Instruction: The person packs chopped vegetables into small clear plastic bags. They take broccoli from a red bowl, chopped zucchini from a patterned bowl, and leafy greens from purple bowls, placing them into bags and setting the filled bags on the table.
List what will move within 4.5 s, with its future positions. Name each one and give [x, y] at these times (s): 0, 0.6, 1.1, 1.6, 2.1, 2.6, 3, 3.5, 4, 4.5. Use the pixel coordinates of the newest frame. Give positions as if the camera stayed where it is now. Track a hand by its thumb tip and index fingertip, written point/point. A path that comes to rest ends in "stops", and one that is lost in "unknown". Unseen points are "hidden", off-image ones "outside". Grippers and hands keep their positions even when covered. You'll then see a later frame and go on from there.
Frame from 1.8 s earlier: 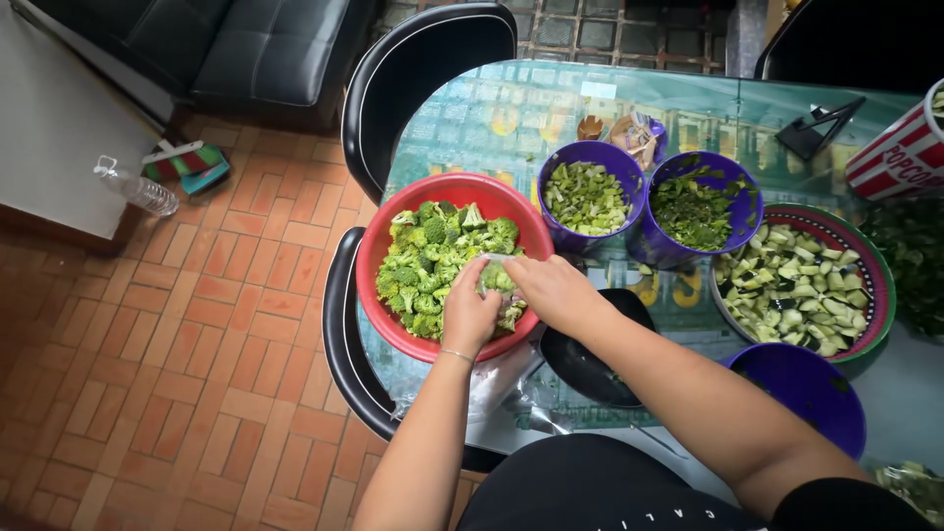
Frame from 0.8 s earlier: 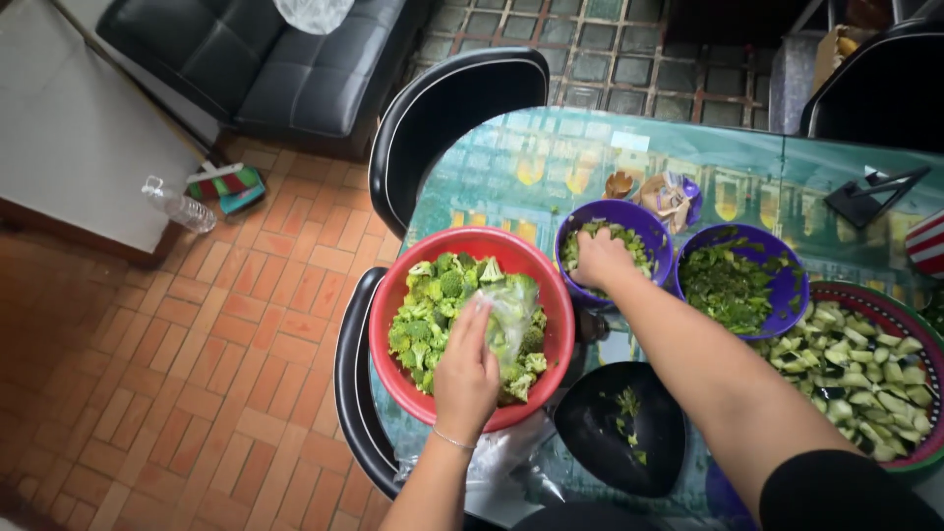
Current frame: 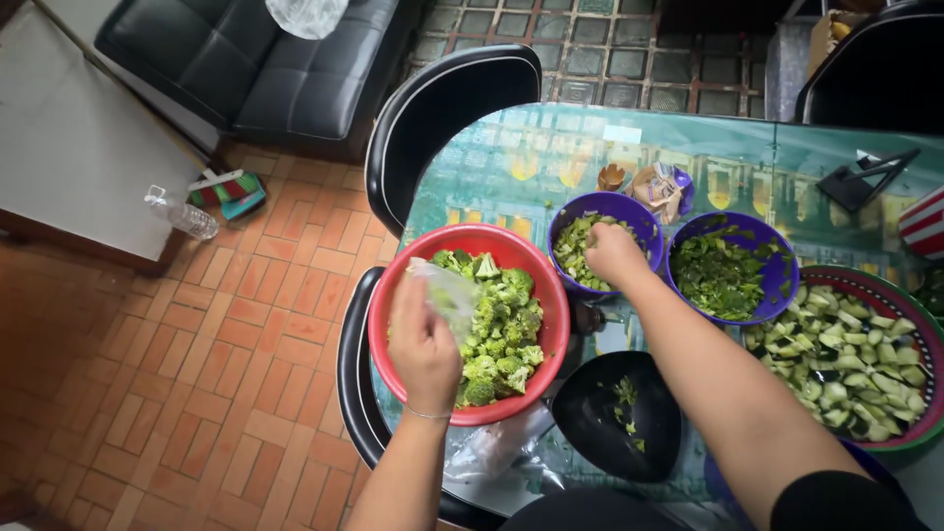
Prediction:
clear plastic bag: [447, 299] [498, 311] [532, 313] [538, 309] [526, 308] [538, 304] [535, 299] [533, 306] [523, 302] [552, 300]
handful of chopped pale green vegetables: hidden [593, 251] [616, 244] [550, 295] hidden hidden hidden hidden hidden hidden
handful of chopped pale green vegetables: hidden hidden hidden hidden hidden hidden [590, 250] [541, 288] hidden hidden
left hand: [446, 318]/[455, 274] [484, 318]/[489, 280] [518, 317]/[524, 278] [538, 323]/[528, 269] [535, 319]/[522, 269] [524, 320]/[520, 271] [523, 319]/[518, 267] [543, 321]/[532, 271] [537, 313]/[524, 267] [545, 322]/[533, 264]
right hand: [586, 254]/[591, 248] [596, 250]/[587, 244] [625, 217]/[619, 230] [577, 259]/[548, 276] [545, 263]/[533, 302] [561, 278]/[570, 245] [593, 241]/[590, 234] [528, 287]/[523, 276] [528, 292]/[519, 284] [666, 278]/[662, 265]

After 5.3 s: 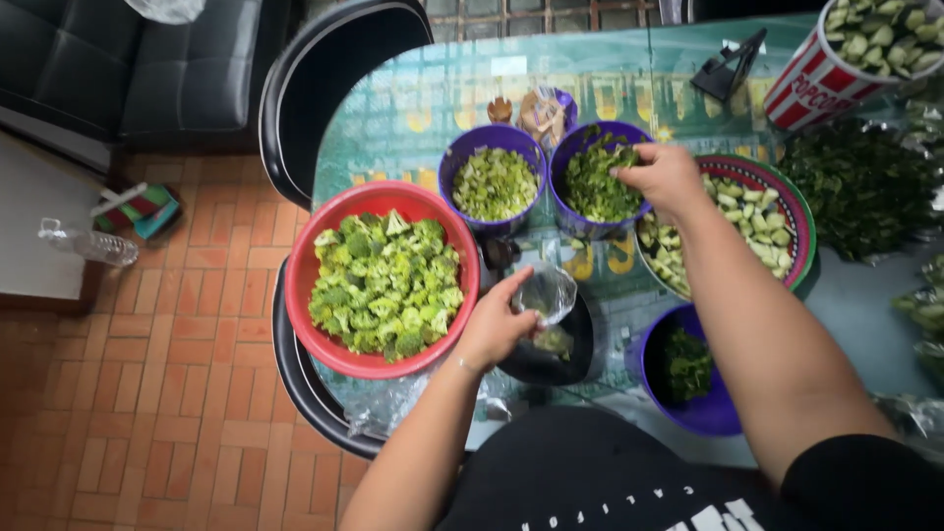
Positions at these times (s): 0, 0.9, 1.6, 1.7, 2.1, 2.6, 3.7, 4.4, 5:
clear plastic bag: [547, 310] [560, 331] [554, 320] [556, 313] stops
handful of chopped leafy greens: [622, 165] [558, 310] hidden hidden hidden hidden hidden hidden hidden
left hand: [544, 321]/[540, 271] [557, 324]/[557, 278] [545, 314]/[546, 274] [540, 317]/[542, 280] [534, 319]/[539, 284] [546, 324]/[547, 286] [543, 331]/[550, 288] [543, 340]/[542, 298] [548, 338]/[547, 300]
right hand: [619, 172]/[624, 156] [562, 304]/[560, 291] [553, 309]/[549, 302] [556, 280]/[552, 271] [614, 199]/[614, 192] [618, 221]/[614, 198] [591, 286]/[589, 271] [654, 259]/[669, 218] [644, 258]/[655, 252]

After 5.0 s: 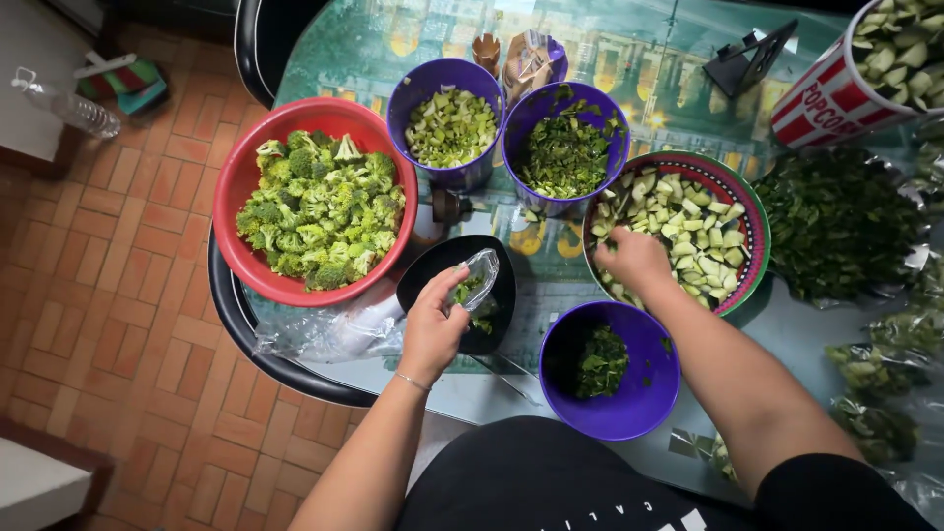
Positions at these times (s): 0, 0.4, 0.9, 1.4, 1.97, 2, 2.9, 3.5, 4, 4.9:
clear plastic bag: [476, 286] [467, 287] [472, 299] [470, 296] [485, 309] [490, 300] [496, 306] [506, 310] [498, 311] [483, 307]
handful of chopped zucchini: [609, 243] [657, 221] [498, 270] [492, 276] hidden hidden hidden hidden hidden hidden
handful of dark leafy greens: hidden hidden hidden hidden hidden hidden hidden [639, 357] [510, 300] hidden
left hand: [458, 311]/[466, 272] [455, 314]/[458, 268] [479, 314]/[469, 258] [472, 316]/[464, 261] [481, 321]/[493, 269] [479, 321]/[492, 269] [476, 321]/[497, 279] [484, 333]/[510, 285] [491, 332]/[511, 280] [464, 305]/[487, 261]
right hand: [592, 250]/[608, 246] [675, 191]/[660, 203] [518, 238]/[505, 242] [519, 241]/[495, 267] [557, 259]/[539, 291] [572, 261]/[555, 294] [596, 370]/[606, 362] [637, 365]/[644, 339] [502, 319]/[513, 289] [502, 317]/[501, 309]

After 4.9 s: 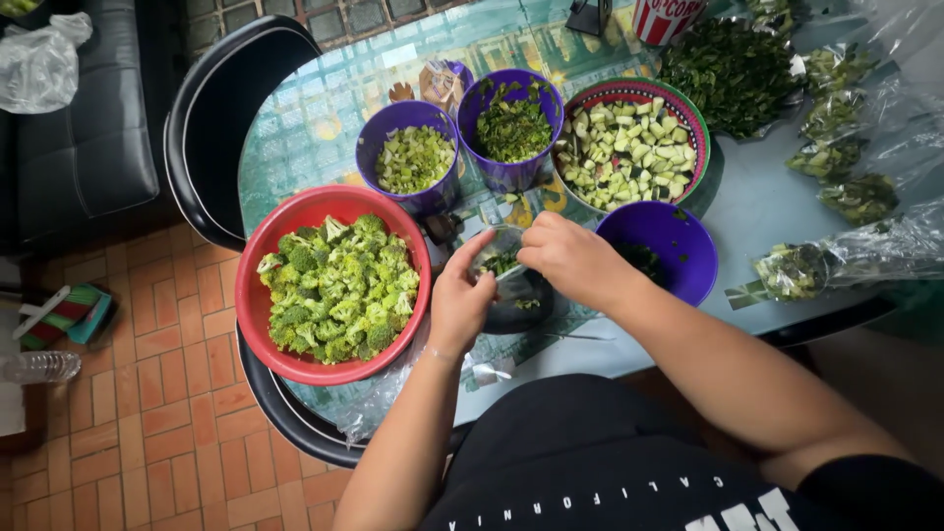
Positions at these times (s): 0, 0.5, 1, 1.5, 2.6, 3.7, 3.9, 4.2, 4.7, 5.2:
clear plastic bag: [506, 270] [512, 264] [657, 204] [821, 177] [747, 283] [746, 291] stops
clear plastic bag: hidden hidden hidden hidden hidden [434, 348] [436, 346] [442, 324] [462, 293] [500, 260]
left hand: [491, 277]/[489, 231] [498, 252]/[504, 205] [508, 207]/[517, 176] [536, 237]/[546, 232] [567, 242]/[578, 238] [438, 362]/[430, 357] [438, 362]/[435, 368] [432, 342]/[427, 344] [436, 306]/[422, 291] [451, 320]/[454, 313]
right hand: [525, 268]/[521, 262] [526, 254]/[527, 244] [680, 183]/[680, 174] [834, 156]/[842, 146] [773, 269]/[777, 263] [444, 365]/[447, 365] [449, 354]/[449, 354] [481, 319]/[476, 307] [511, 259]/[499, 259] [569, 187]/[554, 175]

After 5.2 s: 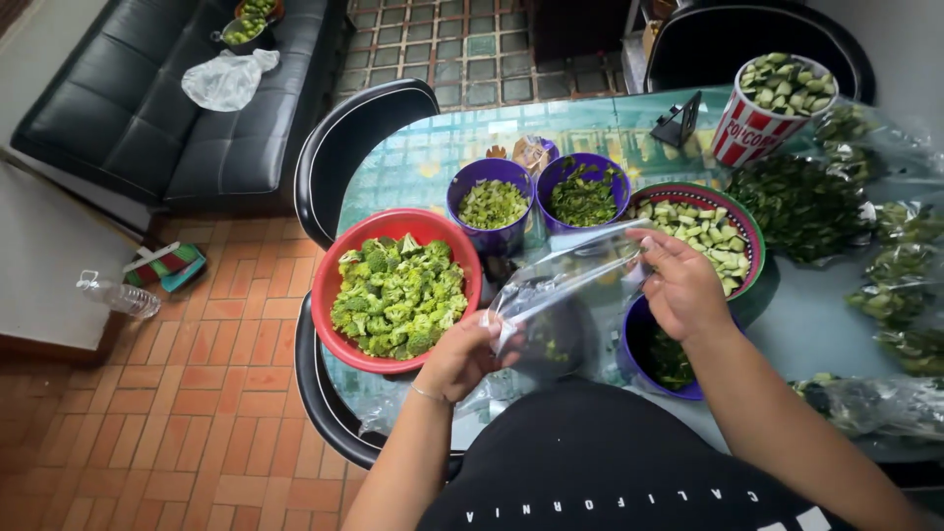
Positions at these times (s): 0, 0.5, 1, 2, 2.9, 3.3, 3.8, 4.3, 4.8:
clear plastic bag: [563, 288] [551, 297] [561, 295] [439, 381] [437, 317] [449, 310] [442, 306] [441, 308] [433, 299]
handful of broccoli florets: hidden hidden hidden [471, 293] [462, 269] [449, 270] [445, 310] [439, 308] hidden
left hand: [504, 329]/[507, 325] [544, 285]/[537, 290] [534, 287]/[528, 283] [420, 405]/[421, 384] [417, 340]/[415, 315] [435, 325]/[440, 292] [450, 319]/[438, 298] [451, 324]/[441, 297] [430, 322]/[423, 285]
right hand: [644, 241]/[633, 229] [559, 299]/[561, 296] [582, 270]/[585, 267] [474, 310]/[470, 294] [465, 258]/[461, 259] [453, 272]/[441, 260] [446, 318]/[438, 297] [447, 312]/[440, 301] [439, 277]/[438, 277]

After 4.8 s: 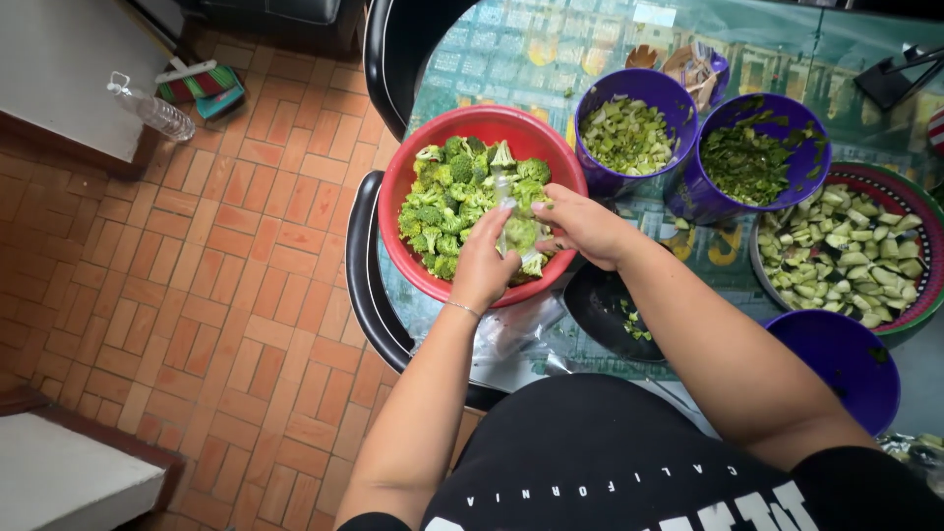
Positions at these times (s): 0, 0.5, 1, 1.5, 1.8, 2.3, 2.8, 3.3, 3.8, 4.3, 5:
clear plastic bag: [519, 229] [487, 251] [511, 246] [534, 216] [470, 185] [539, 203] [541, 206] [547, 203] stops
handful of chopped pale green vegetables: hidden hidden hidden hidden hidden hidden hidden [625, 126] [554, 183] [550, 189] hidden
left hand: [509, 254]/[508, 208] [469, 263]/[469, 219] [496, 265]/[496, 220] [516, 238]/[522, 186] [525, 220]/[536, 170] [511, 213]/[518, 171] [520, 213]/[528, 173] [540, 215]/[535, 177] [547, 216]/[536, 169] stops
right hand: [535, 207]/[532, 205] [544, 229]/[549, 210] [528, 234]/[529, 223] [558, 219]/[543, 205] [560, 181]/[594, 138] [551, 166]/[587, 155] [562, 142]/[582, 169] [649, 82]/[629, 112] [584, 143]/[554, 163] [577, 141]/[554, 163] [574, 138]/[558, 161]

